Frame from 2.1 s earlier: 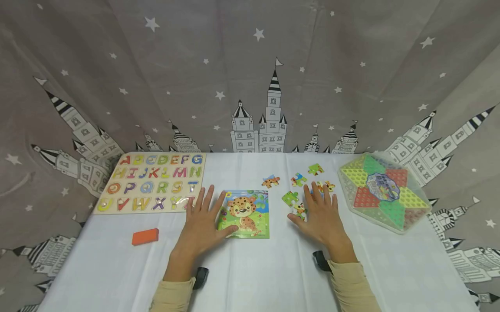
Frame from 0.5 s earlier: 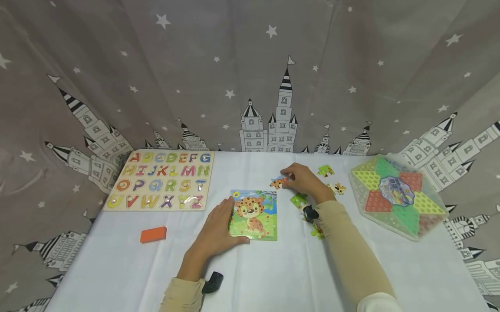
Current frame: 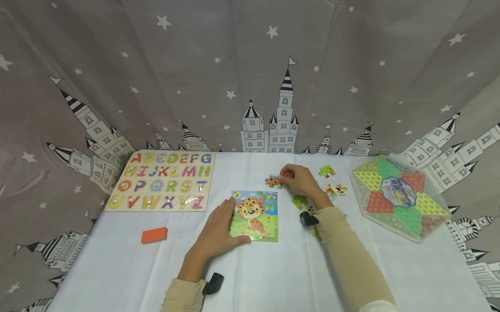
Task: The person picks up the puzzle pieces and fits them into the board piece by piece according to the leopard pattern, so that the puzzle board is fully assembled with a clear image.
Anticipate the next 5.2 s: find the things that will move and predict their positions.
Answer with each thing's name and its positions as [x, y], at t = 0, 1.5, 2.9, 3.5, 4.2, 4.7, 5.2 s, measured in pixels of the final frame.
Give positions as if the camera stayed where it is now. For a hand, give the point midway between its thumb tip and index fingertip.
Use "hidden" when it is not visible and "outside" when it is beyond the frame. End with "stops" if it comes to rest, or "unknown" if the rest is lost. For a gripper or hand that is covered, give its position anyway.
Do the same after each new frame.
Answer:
blue corner puzzle piece with sun: [273, 181] [240, 196] stops
blue and green edge puzzle piece: [309, 182] [309, 182] [309, 180] [294, 188] [270, 212] stops
left hand: [233, 217] [243, 216] unknown
right hand: [269, 179] [250, 198] [297, 179] [289, 183] [260, 212] [260, 214] [286, 185]

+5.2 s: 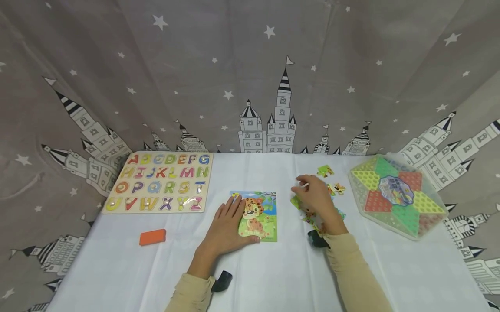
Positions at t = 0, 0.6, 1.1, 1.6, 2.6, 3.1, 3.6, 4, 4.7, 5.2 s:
green grass corner puzzle piece: [324, 171] [322, 169] [320, 170] [284, 200] [267, 230] stops
green grass corner puzzle piece: [296, 201] [296, 201] [296, 201] [296, 201] [296, 201] [296, 201] [298, 200] [286, 200] [234, 228] [235, 227]
right hand: [284, 185] [313, 168] [310, 170] [271, 198] [255, 222] [264, 212] [288, 198] [271, 196] [221, 224] [223, 225]

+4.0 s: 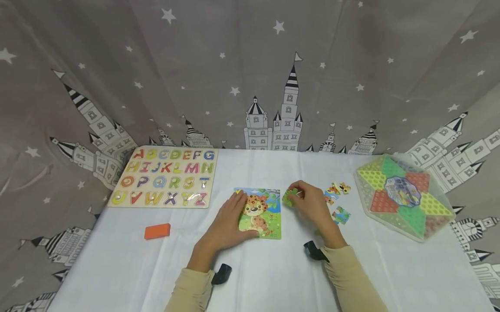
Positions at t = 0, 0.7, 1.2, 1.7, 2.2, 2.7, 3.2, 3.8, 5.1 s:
green grass corner puzzle piece: [291, 198] [238, 225] [238, 226] [244, 223] stops
green and cream edge puzzle piece: [313, 212] [313, 212] [313, 212] [313, 212] [314, 211] [293, 208] [243, 209] [242, 210] [244, 213]
left hand: [242, 212] [233, 215] unknown
right hand: [276, 194] [225, 221] [227, 221] [293, 208] [302, 214] [286, 205] [237, 206] [233, 208] [307, 187]

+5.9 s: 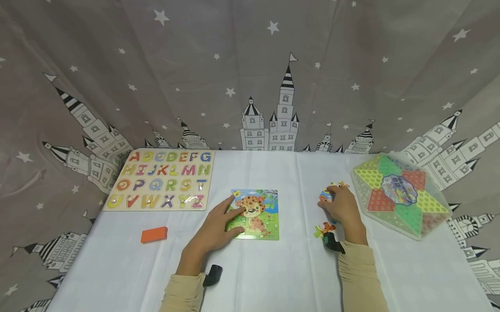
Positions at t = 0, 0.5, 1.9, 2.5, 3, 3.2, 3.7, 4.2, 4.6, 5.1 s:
blue and spotted orange puzzle piece: [325, 196] [272, 191] [250, 192] [254, 196] stops
leopard face puzzle piece: [343, 185] [343, 185] [343, 185] [343, 185] [343, 185] [343, 185] [334, 187] [323, 185] [322, 183] [259, 205]
right hand: [313, 195] [266, 187] [235, 191] [245, 198] [246, 199] [260, 191] [323, 187] [313, 185] [312, 182] [256, 196]

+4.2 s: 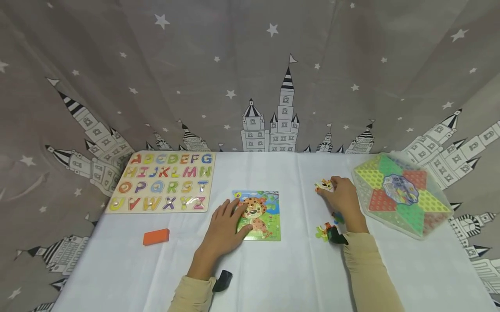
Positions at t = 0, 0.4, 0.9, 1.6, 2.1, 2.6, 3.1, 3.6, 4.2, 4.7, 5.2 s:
leopard face puzzle piece: [324, 185] [323, 183] [260, 206] [252, 210] stops
leopard body puzzle piece: [323, 231] [323, 231] [323, 231] [323, 231] [323, 231] [323, 231] [326, 231] [302, 223] [253, 226] stops
right hand: [314, 185] [313, 183] [258, 197] [247, 205] [257, 207] [318, 228] [317, 232] [294, 225] [242, 223] stops

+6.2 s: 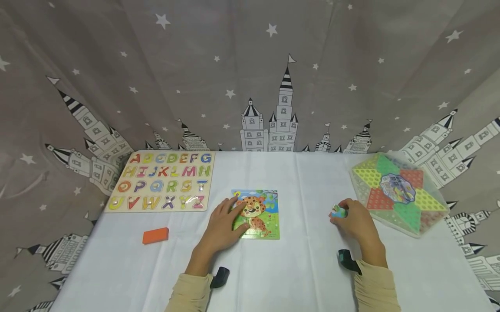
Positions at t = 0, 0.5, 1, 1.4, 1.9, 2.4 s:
blue corner puzzle piece with leaves: [338, 211] [315, 205] [275, 199] [269, 198] stops
right hand: [325, 213] [306, 200] [269, 195] [258, 195] [256, 197] [258, 202]

